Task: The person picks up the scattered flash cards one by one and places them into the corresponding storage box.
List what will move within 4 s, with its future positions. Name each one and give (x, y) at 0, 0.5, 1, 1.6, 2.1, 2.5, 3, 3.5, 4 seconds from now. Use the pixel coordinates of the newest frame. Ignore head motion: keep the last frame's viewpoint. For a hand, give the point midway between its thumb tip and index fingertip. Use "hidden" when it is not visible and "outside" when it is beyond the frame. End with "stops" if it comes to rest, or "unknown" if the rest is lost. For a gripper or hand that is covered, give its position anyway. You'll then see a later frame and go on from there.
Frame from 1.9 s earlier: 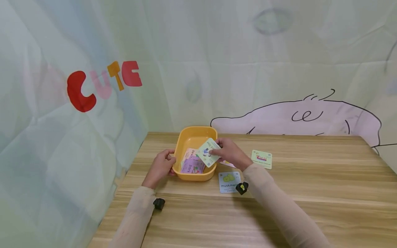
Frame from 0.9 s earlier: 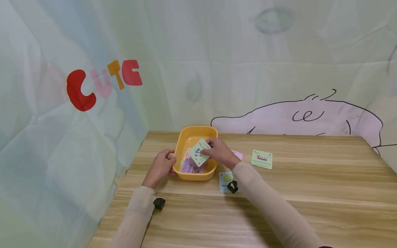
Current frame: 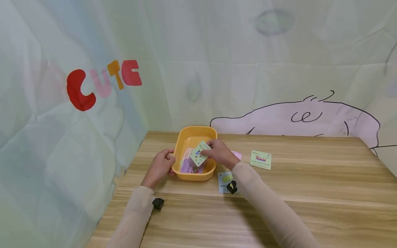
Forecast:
green Teacher's Day flash card: (200, 154) (200, 155) (199, 154) (199, 155) (199, 155) (197, 157) (193, 163) stops

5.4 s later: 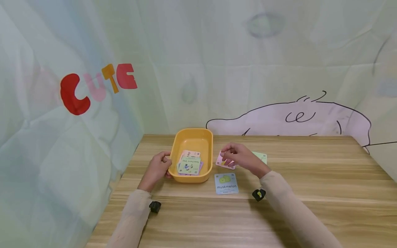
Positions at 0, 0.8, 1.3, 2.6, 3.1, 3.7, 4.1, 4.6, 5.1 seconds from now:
right hand: (214, 153) (234, 152) (243, 153) (244, 157) (246, 155) (247, 153) stops

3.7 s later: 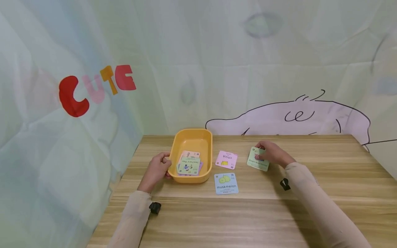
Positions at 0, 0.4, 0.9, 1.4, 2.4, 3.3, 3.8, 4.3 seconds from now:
green flash card with magenta picture: (258, 158) (258, 158) (259, 157) (259, 156) (261, 154) (256, 152) (249, 151) (239, 152)
right hand: (247, 153) (247, 154) (247, 153) (249, 152) (251, 149) (247, 148) (239, 147) (230, 147)

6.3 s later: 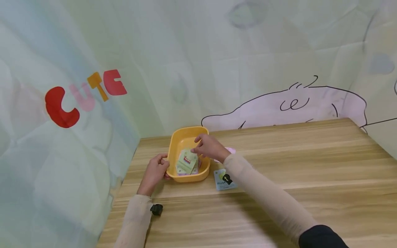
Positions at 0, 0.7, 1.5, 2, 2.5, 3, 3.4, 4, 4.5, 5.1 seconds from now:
blue muskmelon flash card: (225, 179) (225, 179) (225, 179) (225, 179) (226, 179) (227, 178) (226, 176) (229, 169) (234, 166) (236, 158)
pink chick flash card: (228, 152) (228, 152) (228, 152) (228, 152) (221, 156) (217, 157) stops
right hand: (187, 147) (199, 148) (214, 161) (218, 170) (221, 175) (222, 175) (221, 174) (223, 168) (227, 163) (229, 155)

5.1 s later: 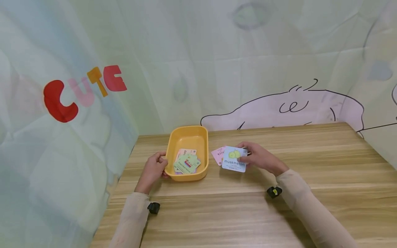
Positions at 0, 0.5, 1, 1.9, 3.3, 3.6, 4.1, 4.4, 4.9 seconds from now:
blue muskmelon flash card: (234, 158) (233, 153) (227, 150) (211, 152) (194, 154) (193, 154) (192, 154) (192, 156) (187, 167)
right hand: (228, 155) (228, 149) (221, 147) (206, 149) (189, 152) stops

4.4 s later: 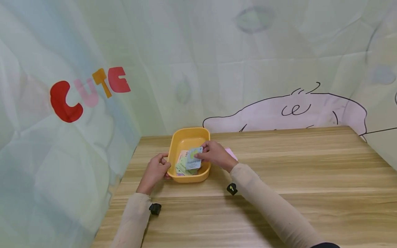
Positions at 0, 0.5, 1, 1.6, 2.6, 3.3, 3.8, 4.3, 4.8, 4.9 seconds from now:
blue muskmelon flash card: (194, 158) (189, 168) stops
pink chick flash card: (230, 152) (230, 152) (230, 152) (230, 152) (230, 152) (223, 156) stops
right hand: (190, 154) (191, 154) (194, 154) (207, 152) (218, 152) (219, 156) stops

